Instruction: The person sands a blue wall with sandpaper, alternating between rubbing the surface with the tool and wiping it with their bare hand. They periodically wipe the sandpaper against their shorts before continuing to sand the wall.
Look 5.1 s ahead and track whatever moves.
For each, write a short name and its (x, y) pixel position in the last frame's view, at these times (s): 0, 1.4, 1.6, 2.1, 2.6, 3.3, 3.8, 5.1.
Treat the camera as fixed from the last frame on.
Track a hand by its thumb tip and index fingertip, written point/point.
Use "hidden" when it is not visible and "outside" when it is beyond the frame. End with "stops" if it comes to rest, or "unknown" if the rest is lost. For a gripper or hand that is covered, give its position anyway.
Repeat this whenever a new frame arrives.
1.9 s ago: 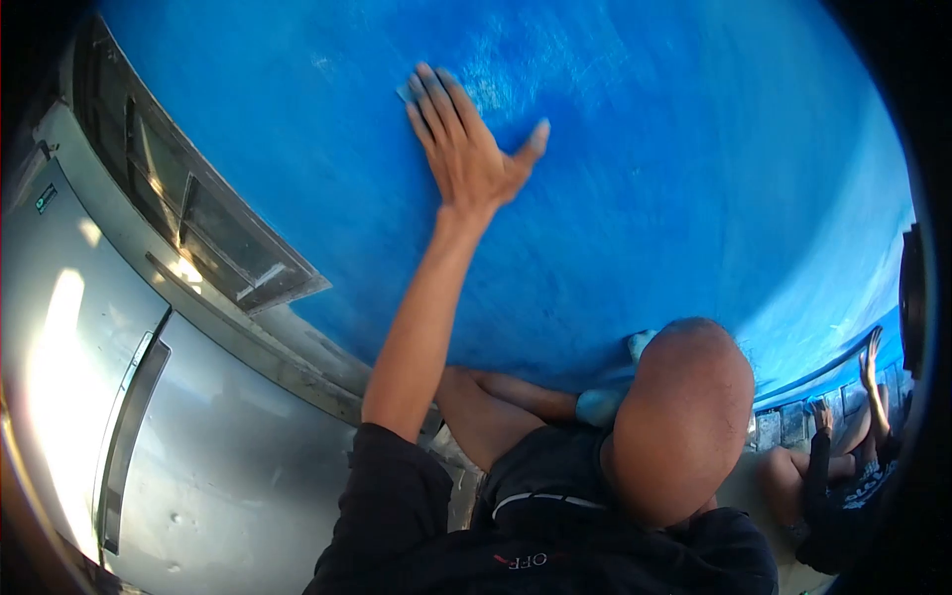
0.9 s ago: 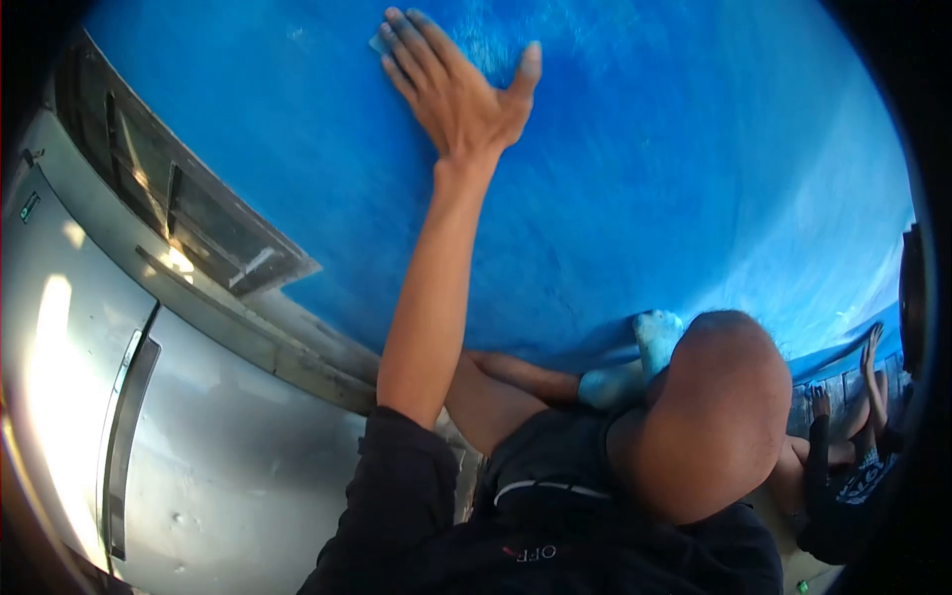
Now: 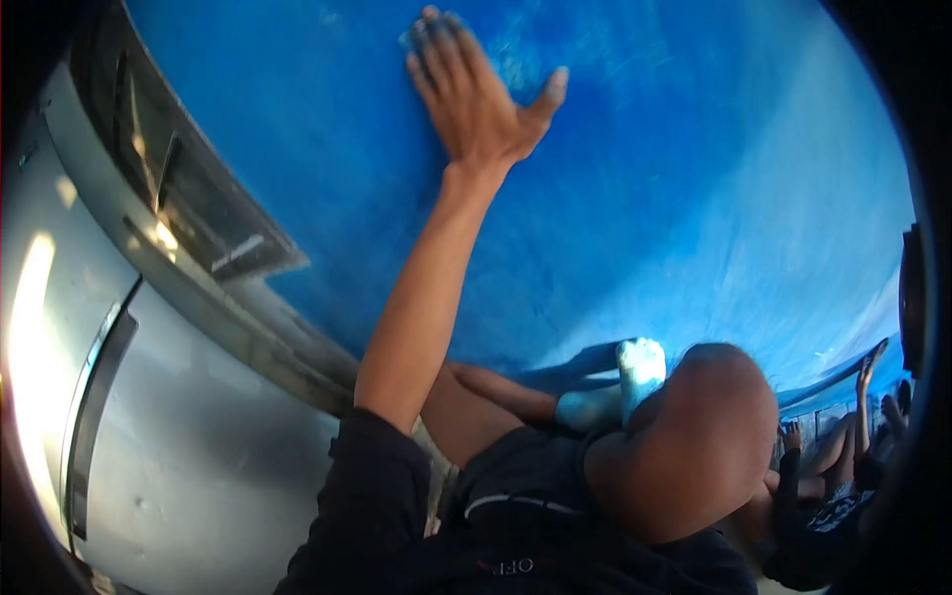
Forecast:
small piece of sandpaper: (421, 36) (449, 39) (466, 49) (457, 25) (484, 38) hidden hidden outside
left hand: (570, 92)/(449, 24) (599, 109)/(490, 25) (601, 108)/(487, 26) (601, 98)/(494, 14) (614, 97)/(502, 15) (634, 30)/outside (660, 25)/outside (607, 2)/outside
right hand: (615, 405)/(630, 382) (616, 395)/(632, 378) (632, 393)/(648, 378) (658, 379)/(674, 369) (633, 396)/(665, 402) (655, 429)/(683, 427) (657, 429)/(689, 425) (703, 404)/(722, 385)

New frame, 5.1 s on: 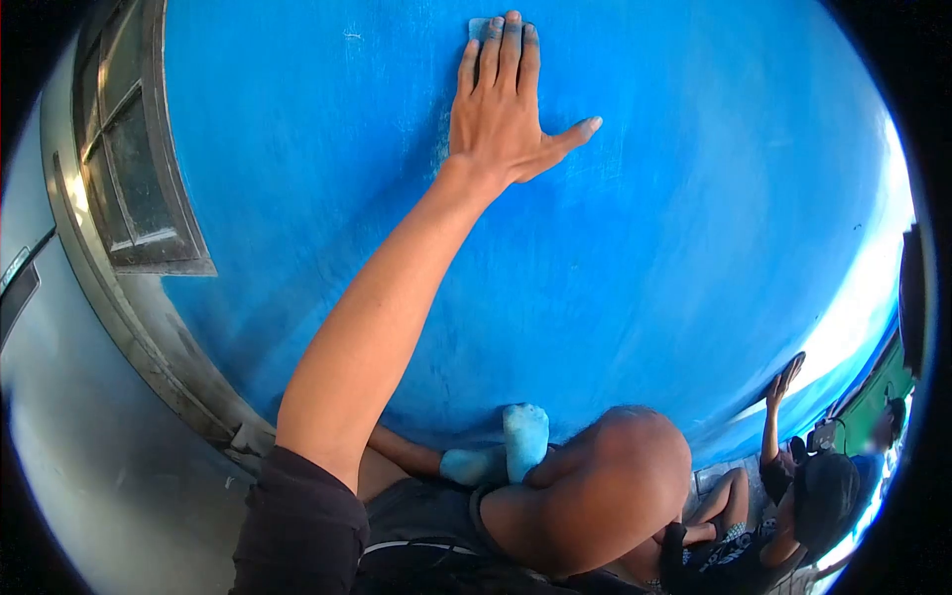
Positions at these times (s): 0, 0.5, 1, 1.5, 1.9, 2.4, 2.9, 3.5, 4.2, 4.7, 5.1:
small piece of sandpaper: (488, 30) (485, 26) (511, 36) outside (440, 47) (471, 104) (530, 78) (534, 128) (407, 176) (387, 48) outside
left hand: (597, 121)/(527, 25) (584, 100)/(517, 17) outside/(490, 24) (359, 346)/(372, 330) (436, 446)/(434, 434) (438, 449)/(435, 436) stops
right hand: (596, 457)/(612, 442) (588, 362)/(592, 345) (453, 104)/(493, 38) (440, 51)/outside (422, 106)/(416, 54) (461, 157)/(451, 105) (501, 127)/(502, 75) (508, 162)/(531, 113) (420, 209)/(388, 166) (398, 101)/(383, 55) (485, 48)/(471, 0)

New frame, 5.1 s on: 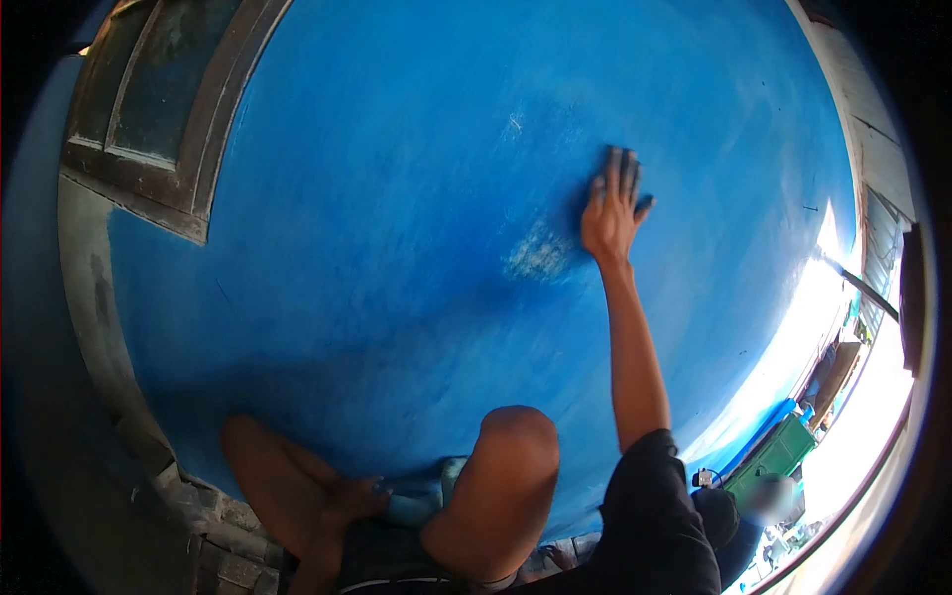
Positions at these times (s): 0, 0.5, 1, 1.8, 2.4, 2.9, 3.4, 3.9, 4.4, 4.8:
small piece of sandpaper: (619, 161) (650, 220) (608, 245) (635, 227) (654, 214) (613, 262) (559, 260) (478, 292) (536, 254) (597, 151)
left hand: (390, 493)/(379, 480) (390, 494)/(379, 481) (389, 493)/(379, 482) (387, 492)/(375, 481) (388, 491)/(374, 481) (388, 487)/(374, 478) (374, 489)/(362, 467) (313, 455)/(317, 434) (337, 464)/(315, 431) (336, 468)/(330, 437)
right hand: (585, 191)/(597, 156) (612, 234)/(633, 206) (584, 266)/(609, 240) unknown

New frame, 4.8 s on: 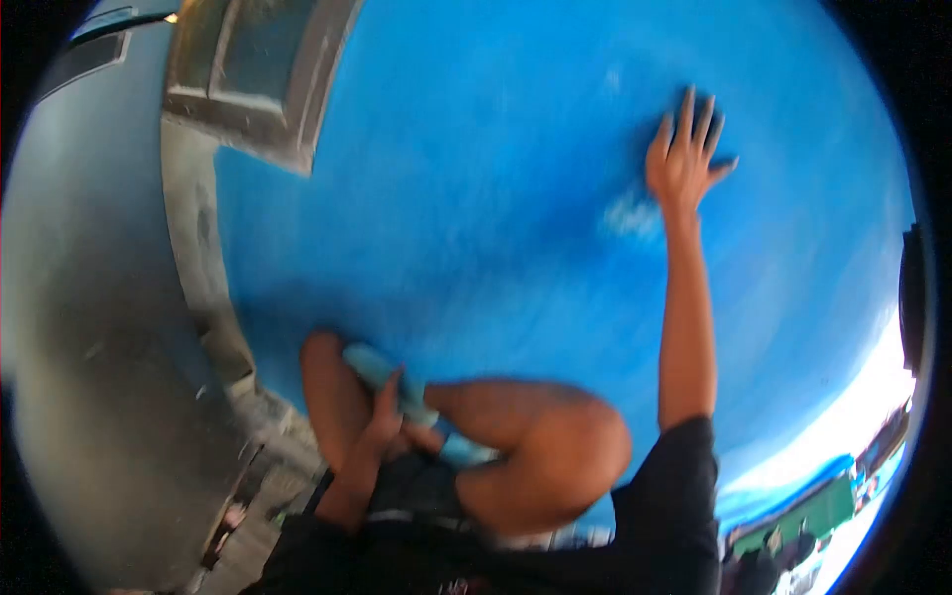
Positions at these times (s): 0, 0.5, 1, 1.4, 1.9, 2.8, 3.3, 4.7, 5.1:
small piece of sandpaper: (695, 118) (675, 161) (684, 218) (663, 286) (686, 270) (742, 208) (672, 224) (663, 156) (700, 97)
left hand: (403, 398)/(404, 367) (399, 367)/(402, 370) (401, 369)/(408, 365) (405, 390)/(403, 373) (413, 404)/(408, 375) (409, 406)/(404, 368) (408, 384)/(408, 367) (406, 379)/(412, 373) (410, 391)/(412, 374)
right hand: (666, 120)/(692, 90) (644, 170)/(669, 138) (654, 226)/(675, 195) (635, 283)/(665, 260) (658, 269)/(687, 247) (709, 210)/(738, 192) (638, 223)/(673, 199) (623, 159)/(658, 133) (662, 102)/(695, 81)

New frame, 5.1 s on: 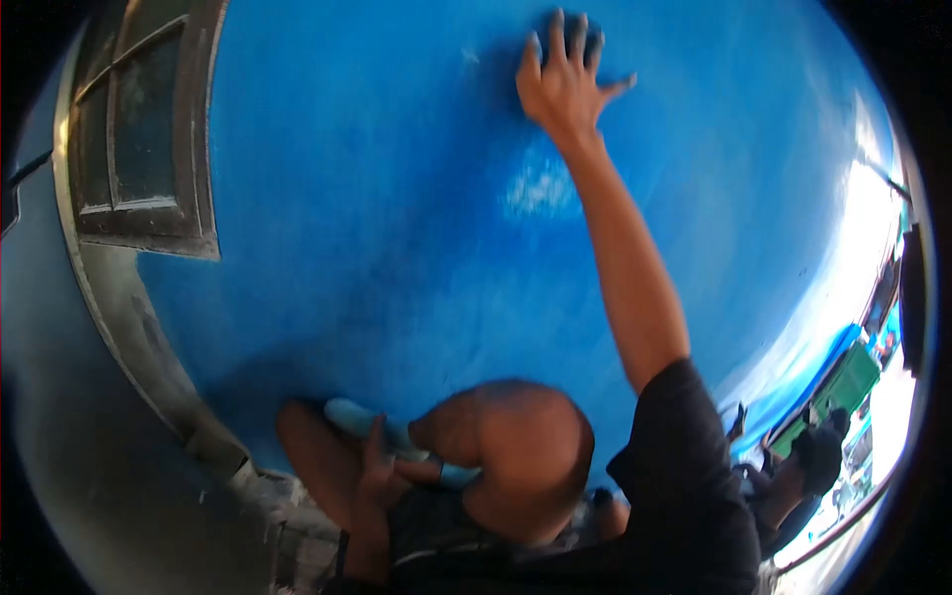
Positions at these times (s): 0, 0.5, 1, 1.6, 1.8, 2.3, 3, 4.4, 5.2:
small piece of sandpaper: (570, 36) (567, 157) (580, 263) (584, 237) (619, 134) (596, 128) (572, 143) (509, 219) (585, 118)
left hand: (389, 431)/(385, 413) (396, 449)/(385, 415) (391, 422)/(386, 409) (390, 436)/(377, 402) (391, 452)/(375, 416) (390, 436)/(381, 410) (390, 417)/(379, 421) stops
right hand: (529, 57)/(559, 21) (529, 183)/(555, 143) (543, 272)/(572, 239) (546, 243)/(574, 207) (572, 151)/(605, 119) (552, 157)/(580, 120) (535, 174)/(556, 125) (472, 232)/(492, 189) (549, 144)/(572, 106)

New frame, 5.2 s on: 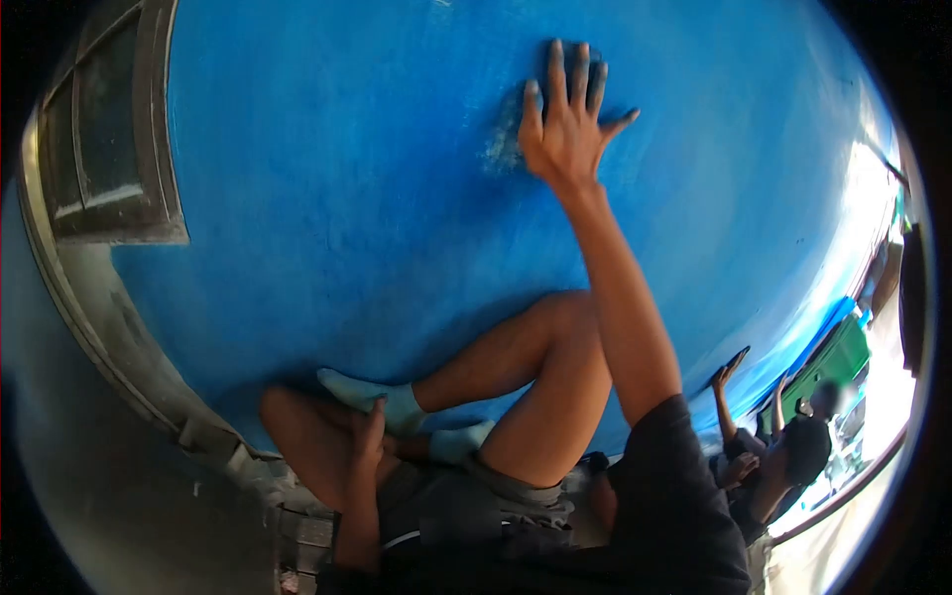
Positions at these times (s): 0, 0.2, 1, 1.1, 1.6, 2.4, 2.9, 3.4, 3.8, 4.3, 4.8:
small piece of sandpaper: (574, 65) (597, 122) (675, 93) (683, 90) (577, 109) (597, 61) (629, 62) (648, 93) (582, 159) (581, 100) (574, 60)
left hand: (382, 394)/(365, 399) (380, 396)/(365, 402) (364, 393)/(365, 394) (364, 394)/(364, 393) (361, 393)/(359, 394) (358, 404)/(364, 400) (358, 402)/(359, 405) (365, 401)/(365, 401) (349, 401)/(352, 401) stops
right hand: (534, 93)/(559, 52) (555, 137)/(585, 100) unknown

